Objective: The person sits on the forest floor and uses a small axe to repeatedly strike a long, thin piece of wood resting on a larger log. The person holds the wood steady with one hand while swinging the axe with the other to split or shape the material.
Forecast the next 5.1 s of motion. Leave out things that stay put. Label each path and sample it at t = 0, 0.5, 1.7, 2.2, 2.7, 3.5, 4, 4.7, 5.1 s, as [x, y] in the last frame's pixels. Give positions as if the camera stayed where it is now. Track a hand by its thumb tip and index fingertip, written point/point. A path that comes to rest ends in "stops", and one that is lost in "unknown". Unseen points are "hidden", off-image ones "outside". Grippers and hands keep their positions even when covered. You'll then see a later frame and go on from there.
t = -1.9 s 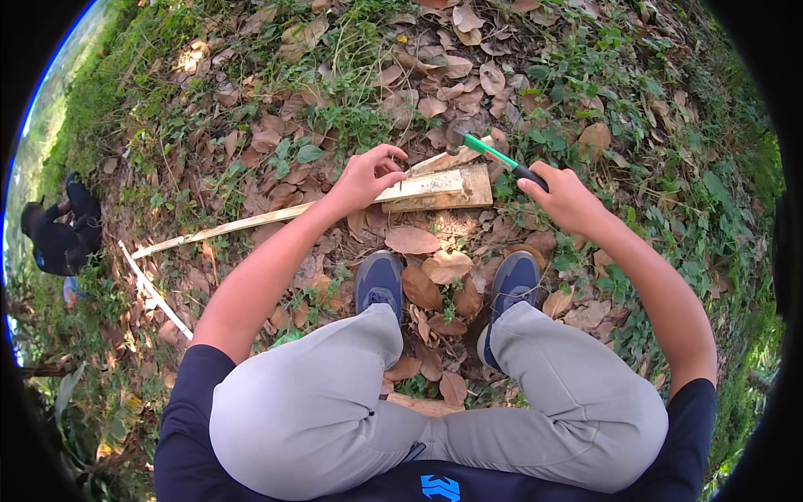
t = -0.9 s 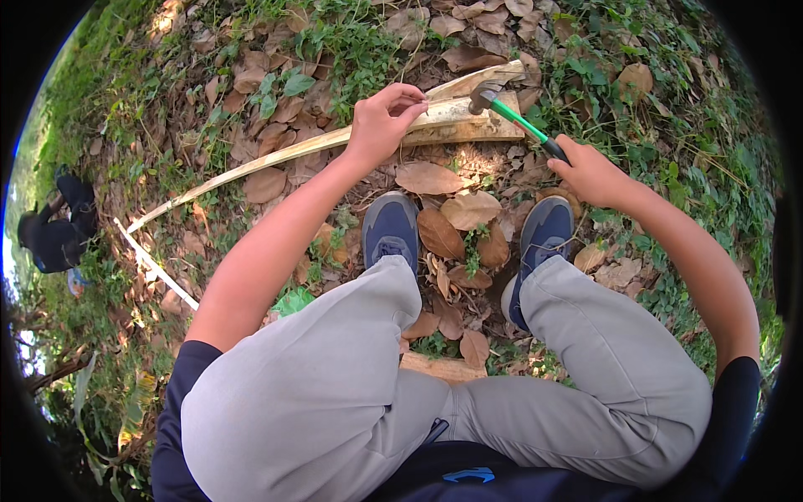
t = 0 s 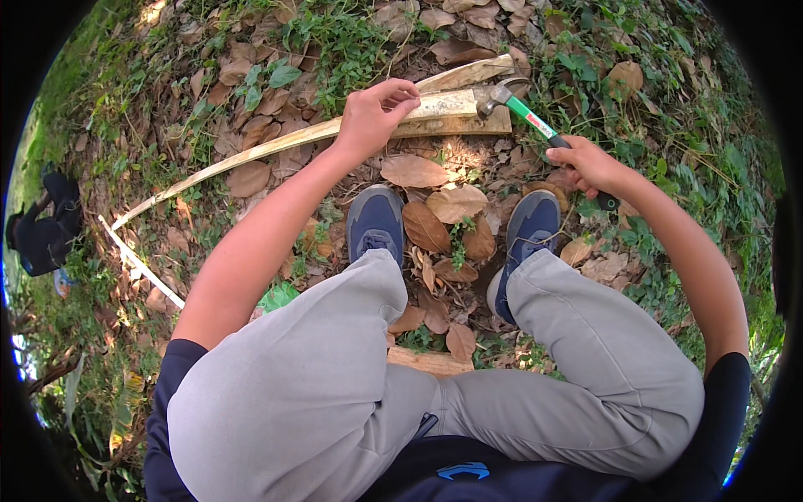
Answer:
green-handled claw hammer: [537, 123] [533, 123] [487, 53] [455, 95] [479, 121] [513, 104] [486, 92] [518, 94] [519, 91]
long thin wooden strip: [299, 137] [297, 139] [294, 143] [253, 158] [292, 160] [306, 157] [291, 158] [287, 153] [281, 145]
thick wooden block: [454, 124] [454, 124] [467, 130] [432, 134] [460, 156] [468, 156] [466, 157] [477, 127] [477, 127]
left hand: [415, 102]/[413, 95] [388, 98]/[393, 95] [381, 115]/[385, 113] [384, 119]/[387, 114] [405, 132]/[409, 125] [423, 109]/[424, 105] [375, 121]/[384, 109] [370, 145]/[364, 122] [365, 133]/[357, 109]
right hand: [552, 152]/[558, 158] [550, 154]/[560, 154] [500, 119]/[512, 88] [499, 133]/[486, 98] [519, 165]/[514, 132] [521, 164]/[529, 135] [502, 154]/[510, 125] [527, 156]/[528, 124] [526, 154]/[529, 123]

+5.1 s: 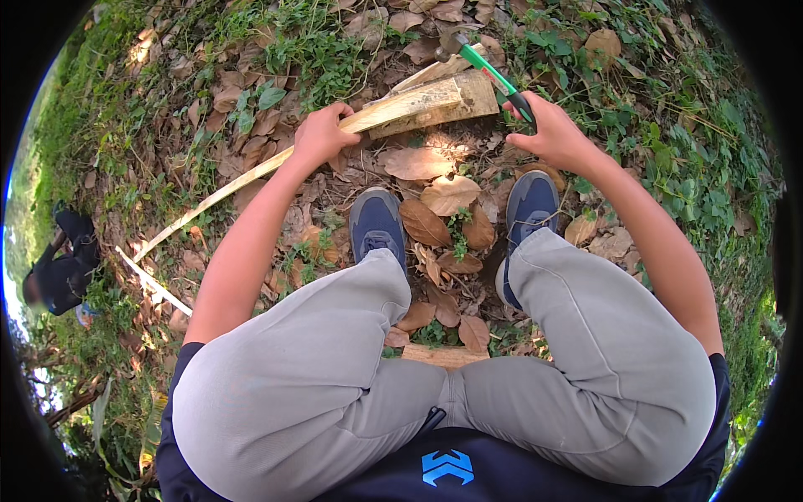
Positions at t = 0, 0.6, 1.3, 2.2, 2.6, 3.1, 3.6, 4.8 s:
green-handled claw hammer: [496, 78] [496, 84] [500, 83] [499, 80] [499, 79] [492, 80] [482, 87] [451, 109]
small metal nail: hidden [385, 100] [401, 88] [405, 90] [405, 91] [407, 94] [407, 96] hidden
left hand: [357, 140]/[347, 118] [383, 102]/[389, 87] [400, 95]/[400, 89] [398, 97]/[401, 92] [399, 97]/[401, 91] [400, 98]/[403, 91] [403, 101]/[404, 95] [405, 102]/[402, 97]
right hand: [512, 138]/[511, 108] [508, 140]/[511, 116] [514, 139]/[519, 117] [516, 139]/[519, 116] [514, 136]/[516, 115] [508, 135]/[510, 113] [503, 125]/[515, 120] [484, 140]/[495, 130]

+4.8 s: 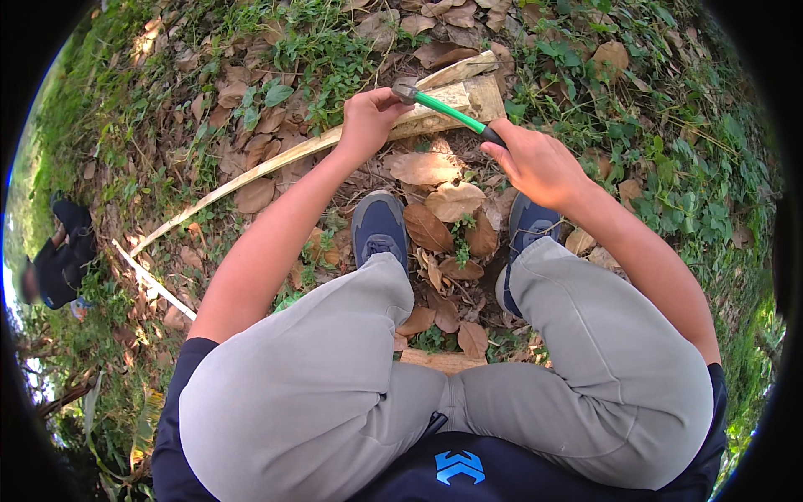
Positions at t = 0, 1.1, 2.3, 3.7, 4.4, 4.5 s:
green-handled claw hammer: [457, 115] [476, 119] [466, 124] [465, 121] [469, 125] [464, 129]
long thin wooden strip: [287, 156] [287, 156] [275, 168] stops
left hand: [410, 106]/[407, 101] [375, 114]/[369, 99] [376, 143]/[357, 122] [385, 147]/[361, 130] stops
right hand: [489, 148]/[500, 138] [512, 152]/[512, 142] [495, 154]/[510, 144] [494, 153]/[506, 148] [495, 155]/[509, 150] [496, 159]/[511, 153]

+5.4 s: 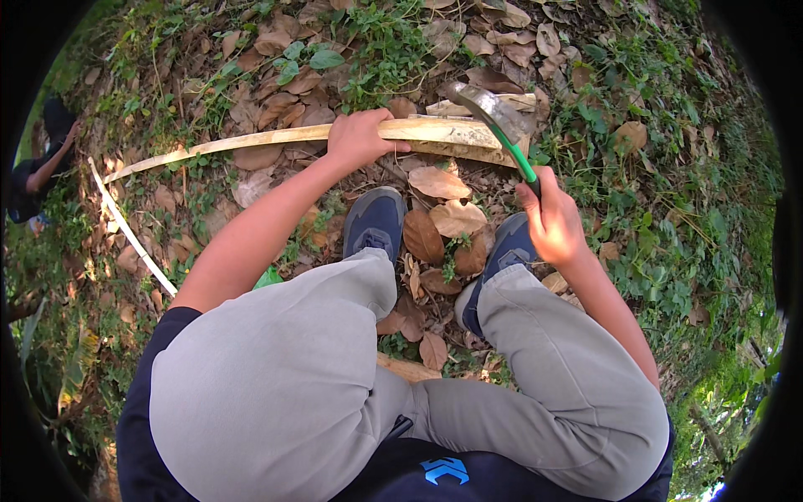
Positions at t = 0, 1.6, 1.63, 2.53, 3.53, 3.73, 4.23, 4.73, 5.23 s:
green-handled claw hammer: [516, 152] [509, 146] [513, 144] [503, 151] [521, 139] [561, 110] [565, 112] [560, 118] [553, 133]
right hand: [520, 187]/[528, 179] [522, 185]/[531, 191] [525, 183]/[533, 188] [519, 189]/[528, 193] [531, 180]/[540, 184] [544, 164]/[545, 173] [552, 166]/[551, 178] [544, 169]/[550, 180] [539, 179]/[544, 180]

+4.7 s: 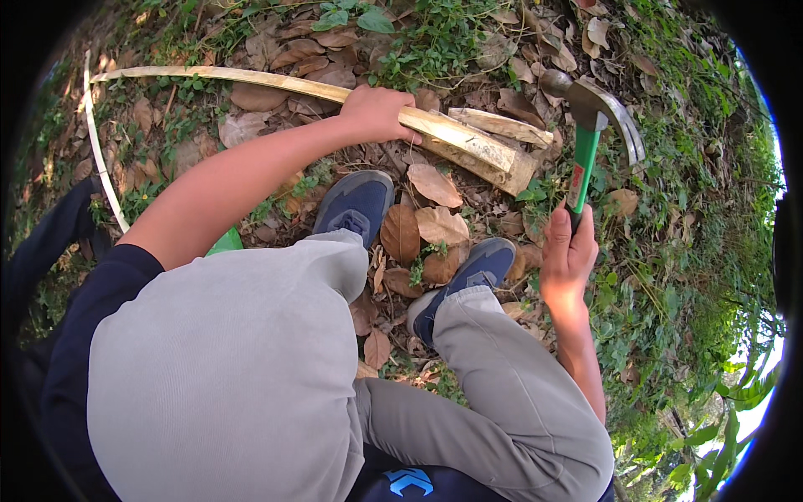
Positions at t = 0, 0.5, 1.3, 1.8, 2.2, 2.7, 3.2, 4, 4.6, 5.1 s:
green-handled claw hammer: [582, 169] [571, 180] [543, 172] [552, 165] [522, 177] [506, 184] [507, 185] [540, 188] [493, 197] [593, 157]
left hand: [419, 143]/[406, 113] [419, 144]/[405, 114] [417, 144]/[404, 112] [417, 144]/[403, 113] [425, 144]/[410, 113] [421, 144]/[406, 112] [421, 144]/[407, 112] [418, 144]/[404, 113] [419, 135]/[401, 109] [426, 120]/[413, 95]
right hand: [552, 209]/[551, 220] [544, 217]/[545, 218] [541, 213]/[547, 226] [548, 207]/[550, 220] [529, 218]/[533, 229] [513, 219]/[521, 228] [511, 220]/[516, 226] [524, 217]/[530, 222] [499, 235]/[512, 237] [572, 209]/[564, 197]

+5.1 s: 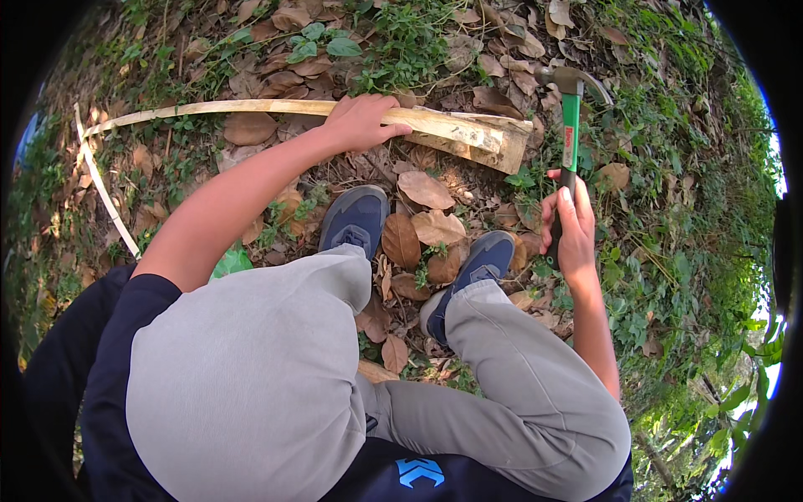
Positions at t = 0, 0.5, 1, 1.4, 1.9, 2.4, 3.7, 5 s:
green-handled claw hammer: [570, 138] [517, 152] [516, 154] [537, 151] [547, 154] [538, 154] [514, 153] [528, 154]
right hand: [556, 192]/[548, 182] [519, 201]/[523, 198] [516, 202]/[522, 202] [526, 199]/[528, 197] [532, 200]/[532, 202] [522, 202]/[528, 199] [529, 197]/[531, 214] [522, 201]/[516, 209]

